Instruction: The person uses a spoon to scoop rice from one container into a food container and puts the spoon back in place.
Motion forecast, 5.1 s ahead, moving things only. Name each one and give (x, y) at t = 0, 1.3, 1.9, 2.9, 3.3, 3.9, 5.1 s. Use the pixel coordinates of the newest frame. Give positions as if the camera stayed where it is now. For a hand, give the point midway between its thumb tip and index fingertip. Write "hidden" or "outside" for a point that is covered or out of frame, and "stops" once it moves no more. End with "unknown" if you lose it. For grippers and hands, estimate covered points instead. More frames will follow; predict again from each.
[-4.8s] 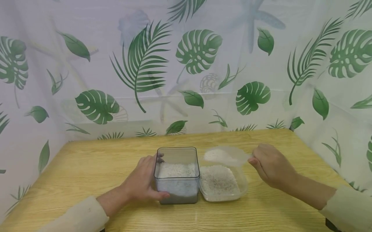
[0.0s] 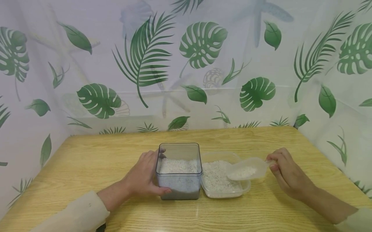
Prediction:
translucent plastic scoop: (249, 169) (248, 169) (244, 170) (242, 158) (216, 142) (180, 162) (170, 166)
right hand: (268, 159) (267, 162) (266, 165) (267, 159) (241, 145) (200, 151) (191, 158)

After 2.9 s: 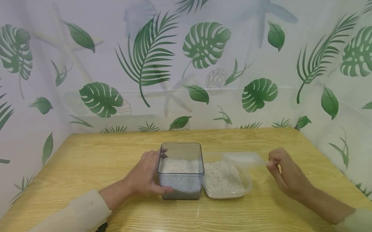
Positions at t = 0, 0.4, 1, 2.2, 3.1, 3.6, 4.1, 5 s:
translucent plastic scoop: (244, 159) (218, 143) (182, 162) (172, 166) (178, 167) (181, 166) (185, 163) (213, 144)
right hand: (269, 161) (244, 145) (202, 151) (193, 158) (201, 162) (206, 159) (209, 156) (236, 144)

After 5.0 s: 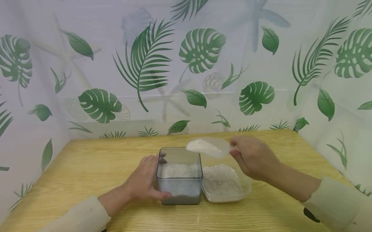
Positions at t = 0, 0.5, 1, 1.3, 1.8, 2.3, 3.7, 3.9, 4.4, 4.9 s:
translucent plastic scoop: (210, 147) (227, 151) (226, 168) (225, 170) (225, 180) (231, 177) (171, 169) stops
right hand: (233, 146) (248, 150) (246, 163) (244, 165) (244, 171) (254, 166) (186, 156) (187, 158) (189, 161) (189, 160)

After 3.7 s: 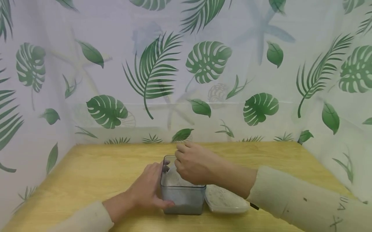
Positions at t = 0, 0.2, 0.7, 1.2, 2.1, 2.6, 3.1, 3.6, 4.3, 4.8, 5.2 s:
translucent plastic scoop: (174, 177) (173, 177) (174, 178) (174, 177) (175, 178) (176, 178) (180, 177) (182, 173) (185, 172) (194, 157) (207, 157)
right hand: (190, 164) (190, 166) (192, 169) (193, 168) (194, 167) (194, 167) (199, 163) (201, 157) (208, 155) (218, 148) (229, 150)

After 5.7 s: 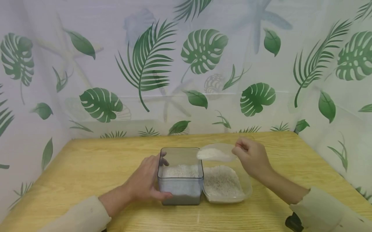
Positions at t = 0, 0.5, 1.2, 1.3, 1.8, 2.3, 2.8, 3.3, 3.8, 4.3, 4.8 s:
translucent plastic scoop: (217, 153) (233, 157) (231, 163) (231, 164) (241, 163) (253, 160) (253, 164) (246, 158) (201, 150) (184, 165) (182, 168)
right hand: (239, 148) (253, 151) (250, 157) (250, 157) (261, 157) (272, 155) (273, 158) (263, 149) (224, 138) (195, 147) (198, 156)

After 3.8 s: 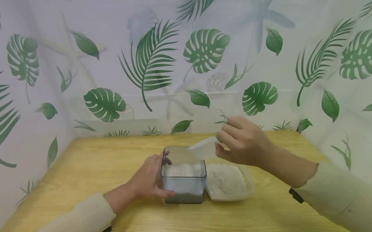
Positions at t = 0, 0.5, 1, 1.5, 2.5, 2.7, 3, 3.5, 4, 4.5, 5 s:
translucent plastic scoop: (204, 149) (187, 164) (185, 167) (182, 168) (177, 171) (175, 170) (176, 170) (179, 168) (185, 163) (195, 152) (226, 150)
right hand: (226, 138) (197, 146) (200, 155) (201, 159) (197, 163) (197, 161) (197, 161) (200, 157) (210, 153) (220, 146) (250, 146)

